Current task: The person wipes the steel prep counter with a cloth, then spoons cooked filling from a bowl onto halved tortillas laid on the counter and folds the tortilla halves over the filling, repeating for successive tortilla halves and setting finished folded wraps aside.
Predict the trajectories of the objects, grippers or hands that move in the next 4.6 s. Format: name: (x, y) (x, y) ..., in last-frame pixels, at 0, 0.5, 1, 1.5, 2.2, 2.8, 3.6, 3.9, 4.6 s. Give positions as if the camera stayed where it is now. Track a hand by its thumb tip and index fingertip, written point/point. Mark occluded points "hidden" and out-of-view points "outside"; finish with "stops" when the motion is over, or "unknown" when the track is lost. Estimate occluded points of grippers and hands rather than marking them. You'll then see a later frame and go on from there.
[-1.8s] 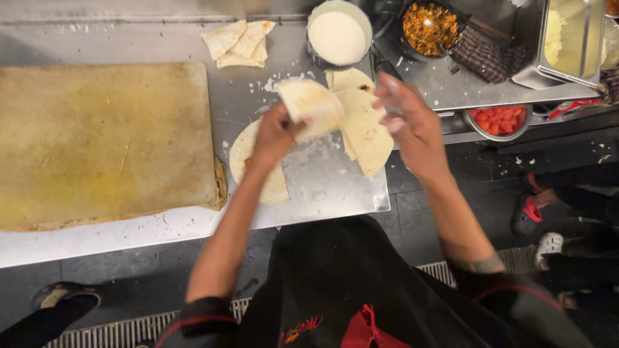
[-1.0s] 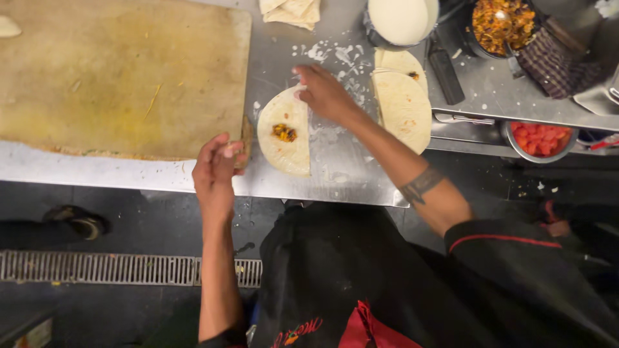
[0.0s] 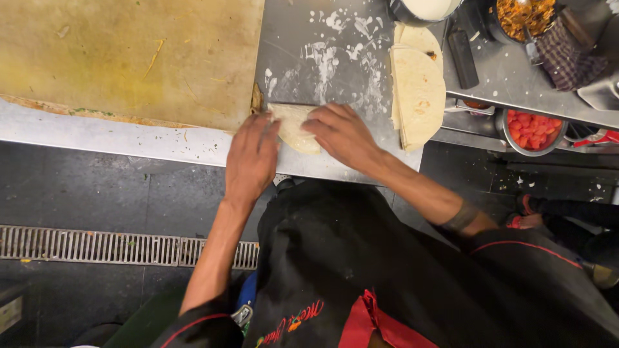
left hand: (273, 145)/(275, 120) (276, 154)/(282, 133) (277, 157)/(285, 135) (301, 164)/(300, 145) (335, 170)/(320, 133) (331, 169)/(317, 142) (329, 180)/(318, 156) (325, 175)/(320, 153) (320, 159)/(301, 133)
right hand: (317, 138)/(305, 128) (312, 169)/(303, 143) (313, 186)/(308, 147) (320, 176)/(313, 154) (336, 121)/(321, 116) (335, 130)/(321, 124) (341, 144)/(323, 138) (326, 131)/(306, 124) (296, 123)/(278, 117)

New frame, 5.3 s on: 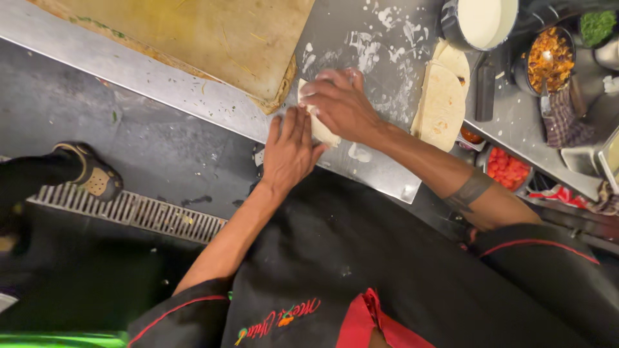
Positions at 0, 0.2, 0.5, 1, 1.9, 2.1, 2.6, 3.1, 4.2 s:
tortilla half with filling: (315, 118) (315, 112) (323, 109) (344, 103) (392, 96) (385, 91) (393, 101) (403, 119) (412, 127)
left hand: (325, 148)/(305, 112) (308, 147)/(299, 115) (296, 143)/(276, 111) (346, 116)/(348, 102) (397, 121)/(394, 94) (396, 113)/(392, 96) (403, 127)/(398, 114) (407, 143)/(402, 126) (410, 149)/(410, 128)
right hand: (315, 108)/(304, 99) (315, 110)/(312, 70) (322, 113)/(322, 92) (378, 125)/(383, 110) (416, 122)/(417, 117) (408, 125)/(411, 115) (418, 128)/(418, 122) (423, 133)/(427, 124) (438, 131)/(443, 123)

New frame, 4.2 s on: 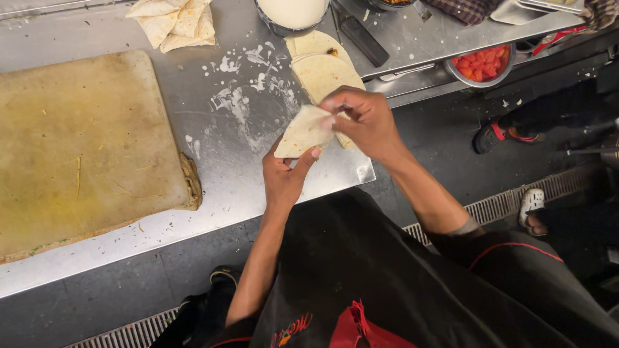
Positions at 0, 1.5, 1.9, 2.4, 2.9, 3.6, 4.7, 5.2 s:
tortilla half with filling: (305, 132) (305, 126) (308, 129) (309, 136) (310, 146) (260, 100) (160, 5) (160, 5)
plain tortilla half: (329, 75) (329, 75) (329, 75) (329, 75) (329, 75) (329, 75) (329, 102) (293, 132)
left hand: (318, 151)/(310, 130) (310, 137)/(300, 127) (310, 141)/(301, 127) (315, 148)/(307, 134) (317, 154)/(306, 141) (263, 108)/(249, 92) (219, 152)/(193, 138) (269, 149)/(230, 109)
right hand: (325, 121)/(324, 111) (328, 114)/(329, 106) (327, 130)/(313, 108) (320, 139)/(307, 120) (307, 137)/(298, 129) (330, 109)/(322, 71) (334, 92)/(343, 64) (324, 122)/(319, 112)

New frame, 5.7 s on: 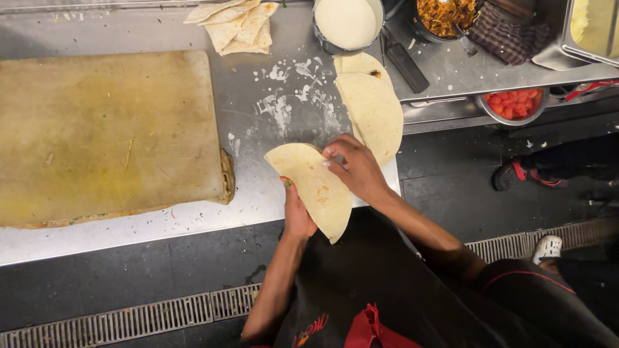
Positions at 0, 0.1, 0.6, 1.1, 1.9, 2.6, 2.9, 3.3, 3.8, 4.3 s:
plain tortilla half: (315, 188) (312, 187) (318, 146) stops
plain tortilla half with brown spots: (281, 168) (272, 170) (228, 183) (267, 148) (271, 142) stops
left hand: (283, 181)/(312, 164) (280, 181)/(307, 164) (220, 196)/(224, 171) (242, 194)/(235, 175) (279, 195)/(266, 181) (242, 218)/(235, 208) (248, 204)/(245, 194) (246, 196)/(245, 189) stops
right hand: (327, 162)/(328, 152) (324, 164)/(326, 157) (338, 131)/(340, 108) (296, 119)/(288, 102) (353, 24)/(355, 5) (349, 17)/(348, 18) (310, 87)/(307, 87) (322, 97)/(318, 95) (338, 168)/(333, 165) (306, 121)/(301, 122)

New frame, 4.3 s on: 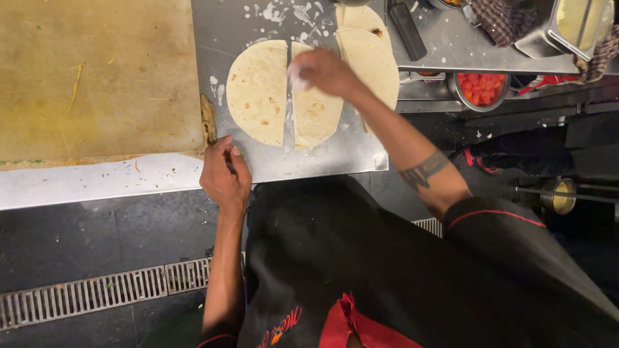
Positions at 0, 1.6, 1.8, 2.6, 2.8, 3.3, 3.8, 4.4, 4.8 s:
left hand: (232, 148)/(229, 139) (232, 147)/(229, 137) (232, 147)/(229, 138) (233, 145)/(230, 137) (233, 145)/(230, 136) (236, 144)/(232, 135) (238, 146)/(232, 136) (230, 147)/(208, 139) (233, 145)/(210, 138)
right hand: (298, 72)/(292, 73) (291, 112)/(277, 99) (332, 25)/(326, 7) outside outside (305, 8)/(300, 13) (276, 110)/(271, 115) (236, 59)/(229, 61) (260, 20)/(257, 24)

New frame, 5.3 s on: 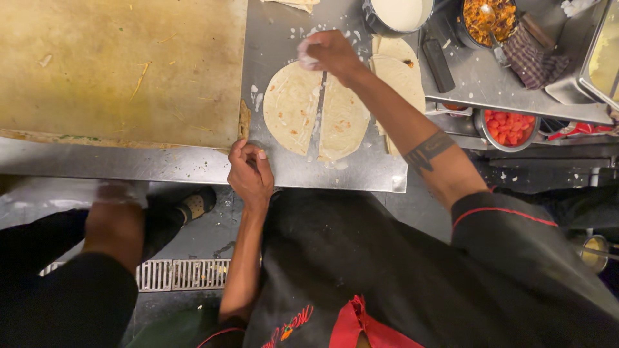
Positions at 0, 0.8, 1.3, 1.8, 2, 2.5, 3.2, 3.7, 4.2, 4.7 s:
right hand: (300, 46)/(295, 47) (271, 110)/(267, 112) (291, 143)/(285, 142) (270, 109)/(262, 113) (279, 67)/(272, 73) (317, 69)/(310, 72) (300, 143)/(292, 146) (365, 69)/(353, 70) (341, 58)/(331, 57) (345, 71)/(343, 78)

